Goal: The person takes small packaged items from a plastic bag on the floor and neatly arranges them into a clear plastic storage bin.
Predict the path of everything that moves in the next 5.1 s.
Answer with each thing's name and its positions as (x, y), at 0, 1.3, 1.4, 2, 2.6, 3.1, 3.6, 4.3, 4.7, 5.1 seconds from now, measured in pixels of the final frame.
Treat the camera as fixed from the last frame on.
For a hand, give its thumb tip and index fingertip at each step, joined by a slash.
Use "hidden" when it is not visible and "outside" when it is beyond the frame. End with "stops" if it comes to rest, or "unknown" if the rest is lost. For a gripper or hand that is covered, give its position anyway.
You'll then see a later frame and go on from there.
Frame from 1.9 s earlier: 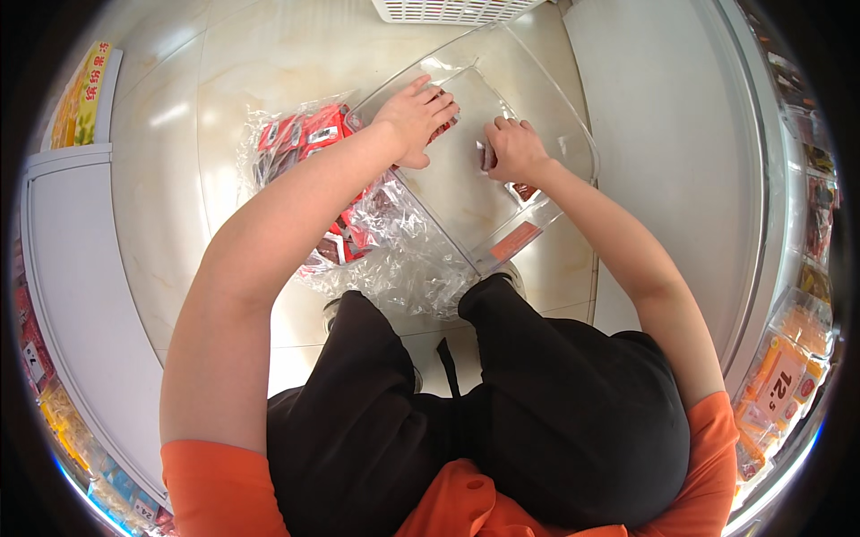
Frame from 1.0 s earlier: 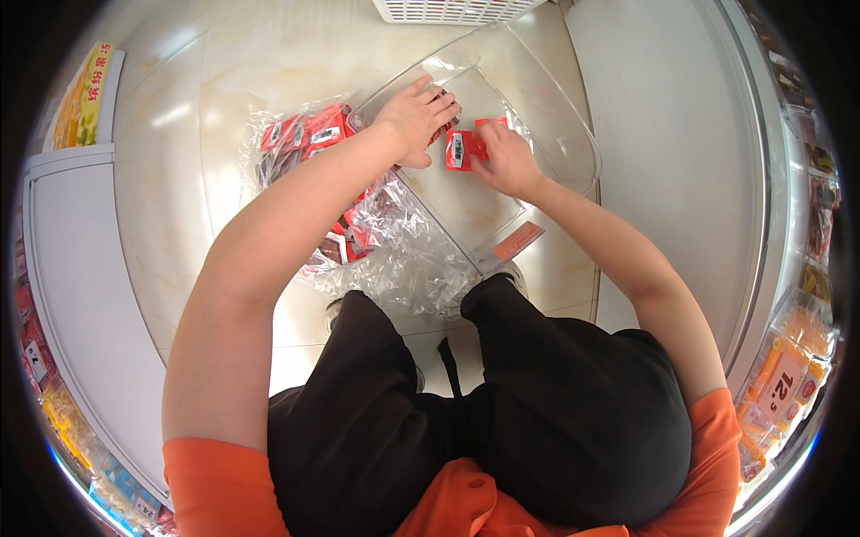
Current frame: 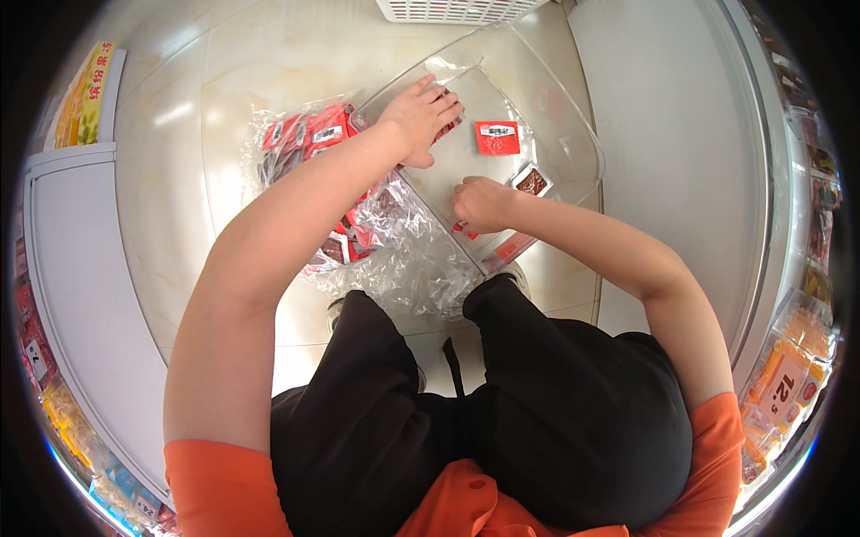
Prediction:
small red snack packet: (497, 137) (491, 137) (491, 141) (471, 104) hidden hidden hidden hidden hidden hidden
small red snack packet: (532, 181) (532, 181) (532, 181) (532, 181) (531, 191) (496, 140) (495, 115) (467, 94) (461, 93) hidden
left hand: (424, 154)/(457, 104) (433, 152)/(458, 101) (436, 151)/(460, 99) (428, 151)/(459, 102) (432, 149)/(462, 101) (429, 150)/(461, 101) (428, 151)/(459, 102) (427, 152)/(456, 103) (429, 148)/(456, 101) (338, 184)/(332, 175)
right hand: (470, 221)/(467, 215) (492, 135)/(494, 111) (495, 140)/(498, 118) (469, 108)/(461, 96) (544, 188)/(543, 184) (506, 148)/(504, 131) (505, 121)/(510, 115) (466, 87)/(463, 90) (464, 97)/(460, 86) (450, 112)/(464, 86)

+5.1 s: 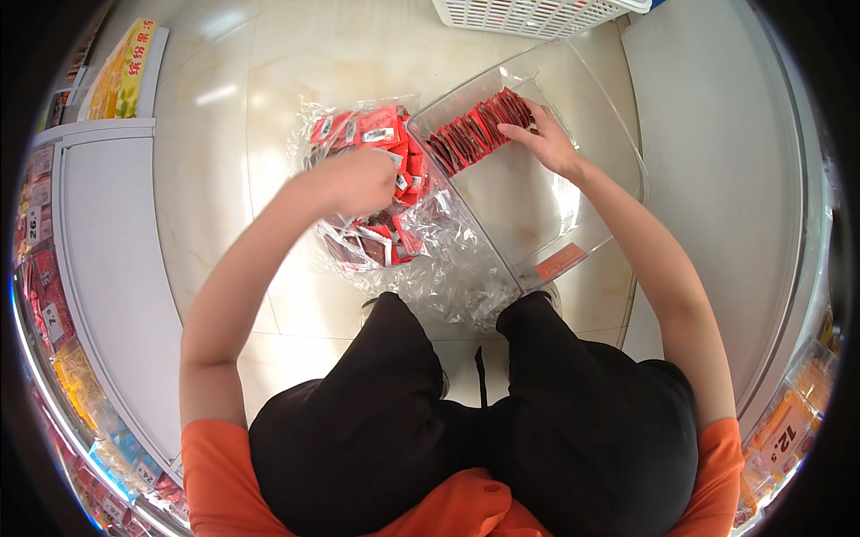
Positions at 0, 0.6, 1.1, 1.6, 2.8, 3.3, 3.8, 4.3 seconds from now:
small red snack packet: hidden hidden hidden hidden hidden (520, 181) (520, 170) (555, 132)
left hand: (386, 187)/(379, 177) (398, 177)/(380, 115) (399, 140)/(386, 99) (410, 163)/(395, 112) (529, 217)/(559, 192) (503, 148)/(520, 113) stops
right hand: (502, 125)/(516, 98) (497, 135)/(526, 101) (495, 139)/(531, 99) (495, 142)/(528, 101) (520, 107)/(510, 108) (522, 138)/(520, 125) (529, 198)/(529, 184) (568, 147)/(565, 156)

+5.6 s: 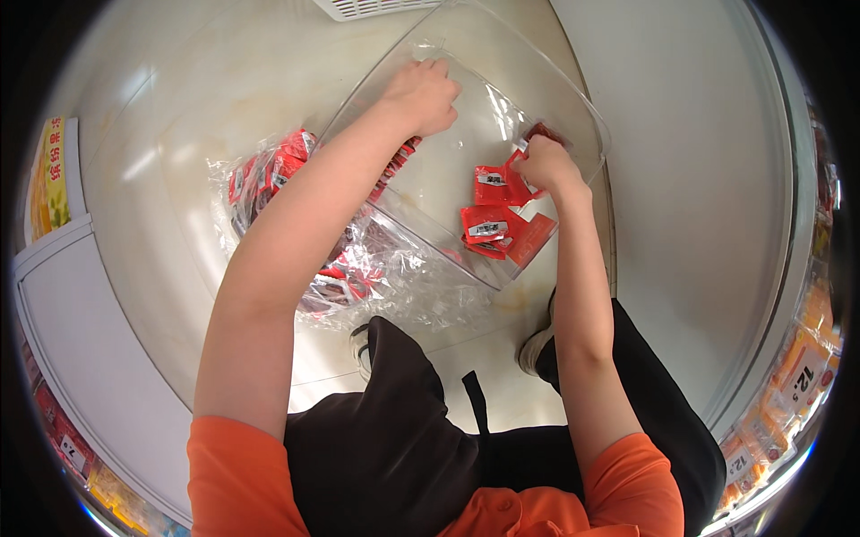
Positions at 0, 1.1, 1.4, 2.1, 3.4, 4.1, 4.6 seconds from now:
small red snack packet: (523, 175) (528, 137) (511, 126) (506, 123) (471, 100) (471, 92) (472, 76)
left hand: (446, 109)/(441, 99) (447, 121)/(448, 83) (442, 122)/(443, 80) (444, 120)/(443, 79) (442, 116)/(440, 79) (441, 118)/(444, 69) (442, 121)/(445, 66)
right hand: (515, 166)/(527, 157) (522, 154)/(535, 139) (512, 138)/(523, 131) (508, 129)/(521, 116) (483, 105)/(491, 91) (485, 93)/(491, 84) (487, 88)/(488, 85)

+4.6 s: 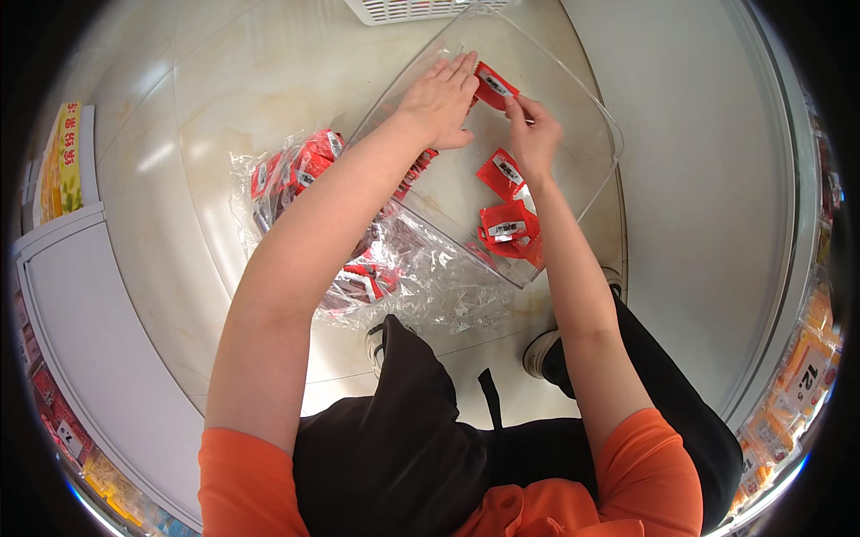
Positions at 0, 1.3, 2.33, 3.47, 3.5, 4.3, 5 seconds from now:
small red snack packet: (503, 173) (495, 167) (486, 101) hidden hidden hidden hidden
small red snack packet: (505, 223) (505, 223) (505, 223) (511, 147) (514, 137) (479, 84) hidden
small red snack packet: hidden hidden hidden (513, 209) (513, 209) (513, 209) (501, 131)
left hand: (463, 130)/(467, 77) (462, 133)/(471, 91) (467, 131)/(480, 90) (464, 128)/(472, 90) (463, 129)/(471, 91) (461, 130)/(476, 89) (461, 128)/(465, 82)
right hand: (507, 100)/(507, 97) (499, 186)/(518, 160) (479, 102)/(467, 80) (514, 151)/(506, 131) (520, 138)/(512, 117) (480, 96)/(474, 84) (511, 139)/(517, 137)

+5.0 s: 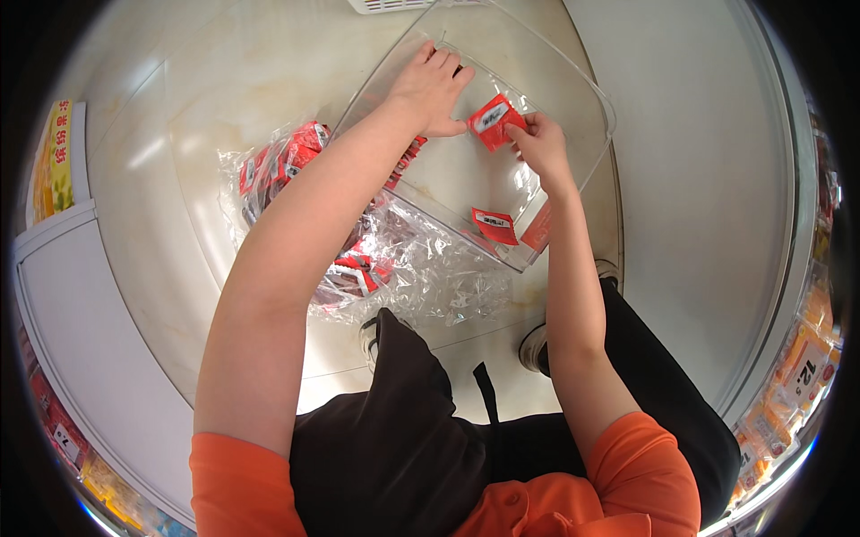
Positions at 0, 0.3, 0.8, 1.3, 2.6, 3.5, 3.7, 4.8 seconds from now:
small red snack packet: (496, 122) (502, 70) (471, 79) hidden hidden hidden hidden hidden
small red snack packet: (494, 226) (494, 226) (494, 226) (495, 232) (494, 77) hidden hidden hidden
right hand: (505, 130)/(511, 128) (507, 84)/(510, 84) (469, 89)/(463, 80) (476, 221)/(497, 220) (513, 67)/(519, 70) (464, 183)/(446, 173) (407, 255)/(388, 249) (295, 230)/(296, 199)

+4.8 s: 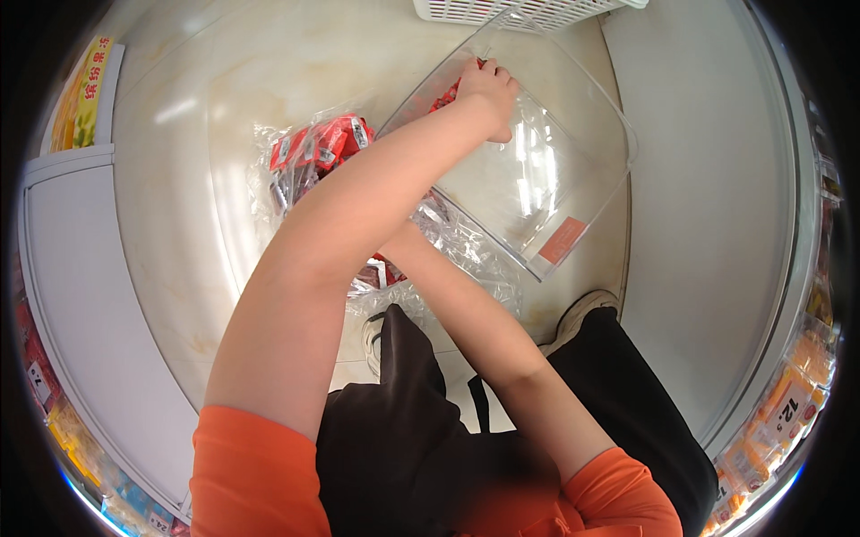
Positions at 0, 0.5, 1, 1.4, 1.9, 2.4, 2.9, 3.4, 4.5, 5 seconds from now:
small red snack packet: hidden hidden (576, 153) (563, 157) (532, 139) (522, 139) (517, 89) (500, 82) hidden hidden
small red snack packet: hidden hidden (534, 142) (526, 141) (526, 141) (526, 141) (526, 141) hidden (527, 77) hidden
small red snack packet: hidden hidden (540, 175) (522, 176) stops
small red snack packet: hidden hidden (564, 138) (551, 162) (557, 162) (563, 161) stops
left hand: (500, 129)/(502, 80) (505, 126)/(493, 87) (486, 107)/(497, 80) (478, 122)/(502, 78) (476, 122)/(497, 81) (475, 127)/(500, 91) (475, 126)/(498, 90) (474, 127)/(495, 88) (483, 126)/(506, 78) (483, 129)/(510, 74)
right hand: (322, 212)/(328, 183) (372, 229)/(380, 210) (561, 155)/(576, 152) (570, 159)/(574, 157) (534, 146)/(553, 136) (528, 147)/(535, 123) (530, 101)/(531, 94) (510, 105)/(522, 82) (530, 92)/(527, 87) (516, 112)/(527, 92)

